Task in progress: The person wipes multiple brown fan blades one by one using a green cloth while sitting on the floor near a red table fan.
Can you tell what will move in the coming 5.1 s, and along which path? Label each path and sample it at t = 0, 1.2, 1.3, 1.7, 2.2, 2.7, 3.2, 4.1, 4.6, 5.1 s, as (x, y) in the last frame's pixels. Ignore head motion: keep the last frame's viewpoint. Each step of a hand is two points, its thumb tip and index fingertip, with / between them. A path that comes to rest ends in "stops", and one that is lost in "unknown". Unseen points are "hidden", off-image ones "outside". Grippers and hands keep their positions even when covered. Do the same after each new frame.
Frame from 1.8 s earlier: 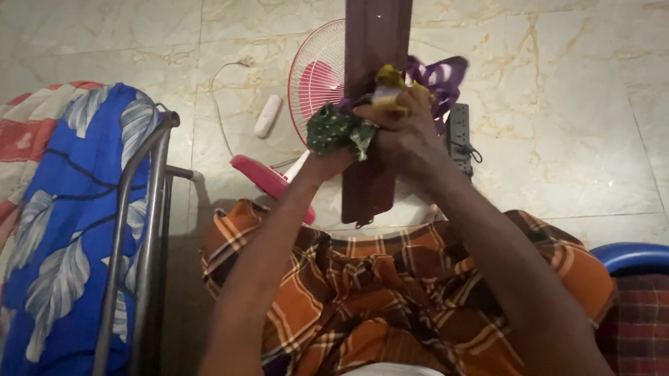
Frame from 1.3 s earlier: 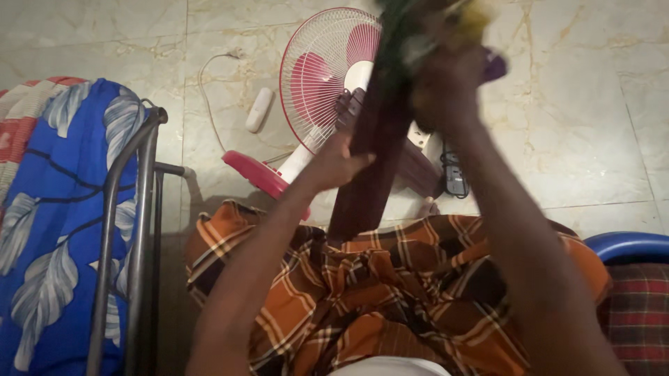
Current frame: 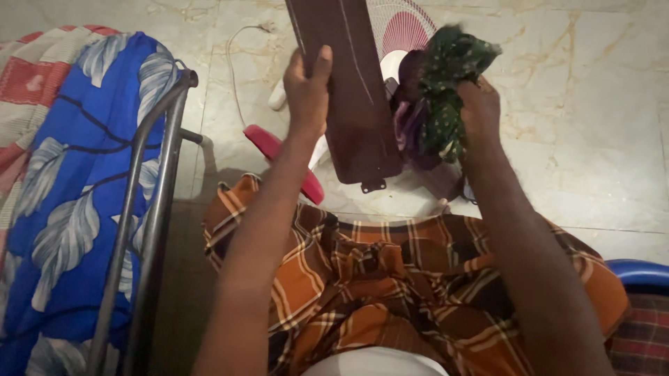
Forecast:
long brown ceiling fan blade: (343, 63) (296, 55) (310, 60) (377, 87) (340, 70) (395, 94) (398, 115) (414, 114) (367, 98) (330, 113)
green dotted cloth with purple and yellow parts: (444, 92) (399, 121) (395, 127) (416, 98) (389, 130) (439, 74) (453, 60) (494, 42) (504, 37) (452, 66)
left hand: (327, 51)/(327, 44) (279, 47)/(267, 39) (296, 50)/(283, 40) (370, 98)/(359, 83) (325, 64)/(324, 60) (385, 105)/(365, 78) (392, 109)/(377, 84) (417, 115)/(407, 99) (383, 95)/(395, 76) (380, 99)/(390, 87)
right hand: (457, 81)/(445, 68) (389, 128)/(389, 105) (382, 134)/(386, 113) (398, 99)/(401, 88) (372, 137)/(379, 100) (418, 77)/(432, 71) (435, 64)/(450, 60) (491, 65)/(504, 46) (498, 68)/(510, 40) (453, 111)/(461, 65)

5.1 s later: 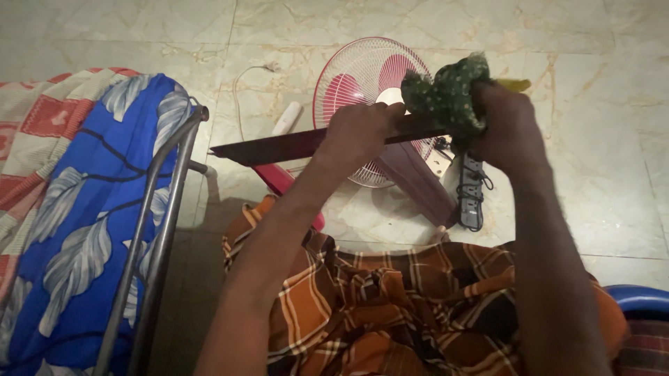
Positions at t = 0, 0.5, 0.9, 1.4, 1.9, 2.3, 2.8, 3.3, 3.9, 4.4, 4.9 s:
long brown ceiling fan blade: (340, 139) (369, 126) (382, 128) (338, 145) (310, 142) (306, 143) (337, 48) (316, 71) (290, 77) (297, 81) (363, 103)
green dotted cloth with purple and yellow parts: (453, 99) (492, 83) (492, 95) (449, 109) (415, 128) (425, 131) (454, 112) (451, 111) (411, 128) (409, 137) (409, 120)
left hand: (386, 127)/(396, 116) (389, 117)/(377, 109) (393, 121)/(385, 108) (386, 137)/(391, 124) (379, 142)/(381, 136) (385, 145)/(388, 131) (358, 96)/(295, 82) (338, 88)/(328, 66) (282, 71)/(280, 67) (295, 75)/(294, 77) (370, 102)/(356, 94)
right hand: (454, 139)/(461, 99) (474, 106)/(479, 87) (478, 109)/(476, 88) (454, 138)/(460, 110) (423, 171)/(423, 141) (434, 162)/(435, 133) (458, 127)/(460, 96) (451, 129)/(444, 104) (398, 142)/(406, 126) (405, 155)/(411, 131) (400, 135)/(409, 112)

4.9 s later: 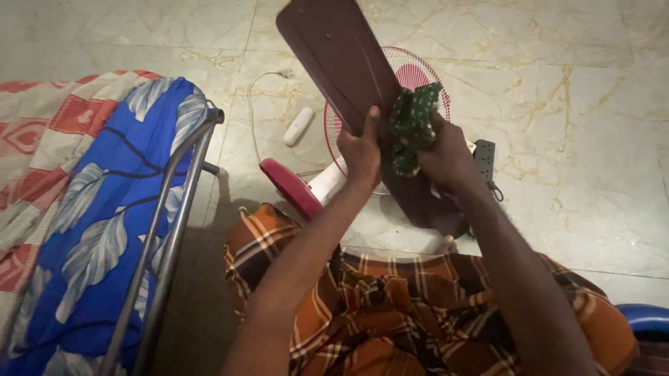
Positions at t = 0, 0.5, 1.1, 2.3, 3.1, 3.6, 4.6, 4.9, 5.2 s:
long brown ceiling fan blade: (368, 110) (311, 84) (370, 101) (398, 137) (394, 150) (395, 164) (392, 170) (401, 168) (387, 184)
green dotted cloth with purple and yellow parts: (413, 127) (406, 142) (424, 120) (431, 112) (444, 106) (428, 111) (426, 116) (463, 99) (421, 132)
left hand: (376, 109)/(361, 101) (315, 87)/(303, 80) (355, 99)/(352, 106) (396, 132)/(387, 119) (408, 144)/(399, 124) (406, 155)/(396, 125) (418, 165)/(409, 128) (421, 158)/(399, 123) (420, 161)/(424, 134)
right hand: (404, 142)/(413, 120) (404, 161)/(408, 145) (411, 135)/(416, 123) (415, 124)/(416, 119) (431, 124)/(433, 109) (439, 130)/(438, 114) (442, 133)/(437, 110) (469, 113)/(466, 96) (438, 151)/(432, 133)

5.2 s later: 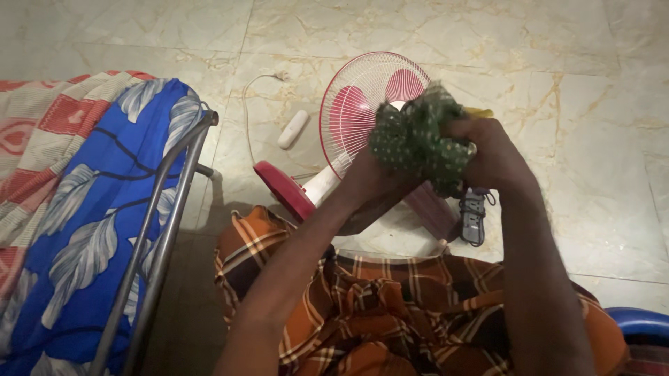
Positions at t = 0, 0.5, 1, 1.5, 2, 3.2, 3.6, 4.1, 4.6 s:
long brown ceiling fan blade: (389, 188) (402, 174) (388, 196) (402, 190) (392, 187) (399, 185) (398, 175) (381, 152) (376, 146)
green dotted cloth with purple and yellow parts: (423, 138) (476, 102) (424, 135) (449, 115) (429, 123) (467, 114) (455, 121) (428, 142) (412, 138)
left hand: (422, 166)/(427, 140) (423, 170)/(420, 158) (415, 177)/(419, 152) (421, 175)/(417, 160) (418, 173)/(417, 154) (405, 149)/(400, 136) (404, 142)/(402, 134) (362, 104)/(358, 105) (365, 107)/(333, 97)
right hand: (439, 157)/(434, 139) (497, 97)/(493, 87) (433, 150)/(428, 131) (439, 130)/(444, 106) (442, 125)/(439, 119) (465, 120)/(464, 105) (428, 129)/(439, 113) (422, 144)/(428, 118) (393, 152)/(404, 143)

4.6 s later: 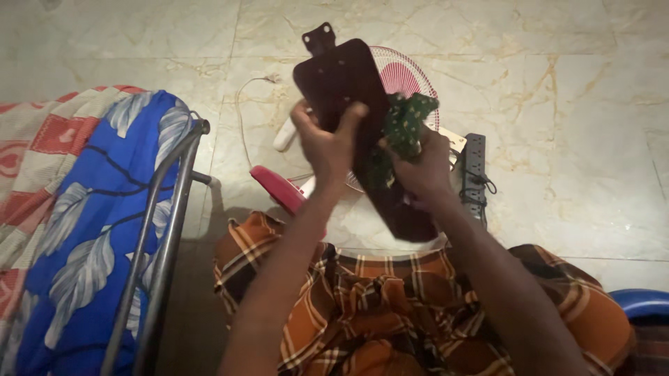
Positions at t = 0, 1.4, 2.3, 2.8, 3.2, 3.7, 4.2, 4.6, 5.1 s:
long brown ceiling fan blade: (366, 141) (354, 150) (320, 117) (376, 147) (388, 151) (342, 133) (349, 122) (366, 124) (391, 136)
green dotted cloth with purple and yellow parts: (402, 131) (391, 122) (375, 135) (392, 129) (407, 114) (357, 136) (372, 140) (385, 134) (422, 111)
left hand: (351, 103)/(319, 95) (350, 111)/(341, 100) (276, 105)/(314, 70) (367, 131)/(382, 126) (383, 145)/(396, 140) (299, 102)/(335, 84) (318, 99)/(354, 82) (350, 118)/(369, 91) (392, 152)/(394, 121)
right hand: (383, 146)/(394, 136) (374, 140)/(380, 113) (365, 154)/(376, 116) (385, 135)/(385, 127) (398, 121)/(399, 113) (343, 174)/(343, 135) (368, 158)/(368, 141) (378, 153)/(375, 127) (412, 117)/(413, 92)

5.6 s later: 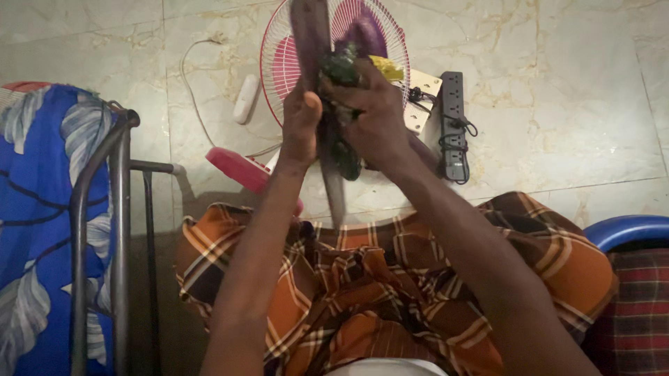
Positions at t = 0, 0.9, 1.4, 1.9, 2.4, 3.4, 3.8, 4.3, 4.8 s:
long brown ceiling fan blade: (322, 94) (360, 114) (321, 95) (249, 93) (297, 83) (308, 81) (257, 64) (233, 62) (206, 53)
green dotted cloth with purple and yellow parts: (348, 89) (427, 47) (350, 54) (320, 96) (357, 118) (355, 68) (381, 72) (387, 65) (393, 57)
left hand: (306, 98)/(331, 78) (360, 142)/(376, 113) (316, 89)/(330, 63) (207, 76)/(214, 19) (286, 76)/(304, 68) (278, 57)/(277, 40) (203, 58)/(213, 46) (222, 74)/(230, 69) (196, 67)/(196, 45)
right hand: (339, 112)/(326, 84) (430, 34)/(432, 6) (345, 98)/(330, 69) (319, 116)/(304, 92) (337, 101)/(338, 82) (348, 93)/(342, 63) (374, 84)/(367, 51) (367, 94)/(377, 49) (364, 100)/(361, 58)

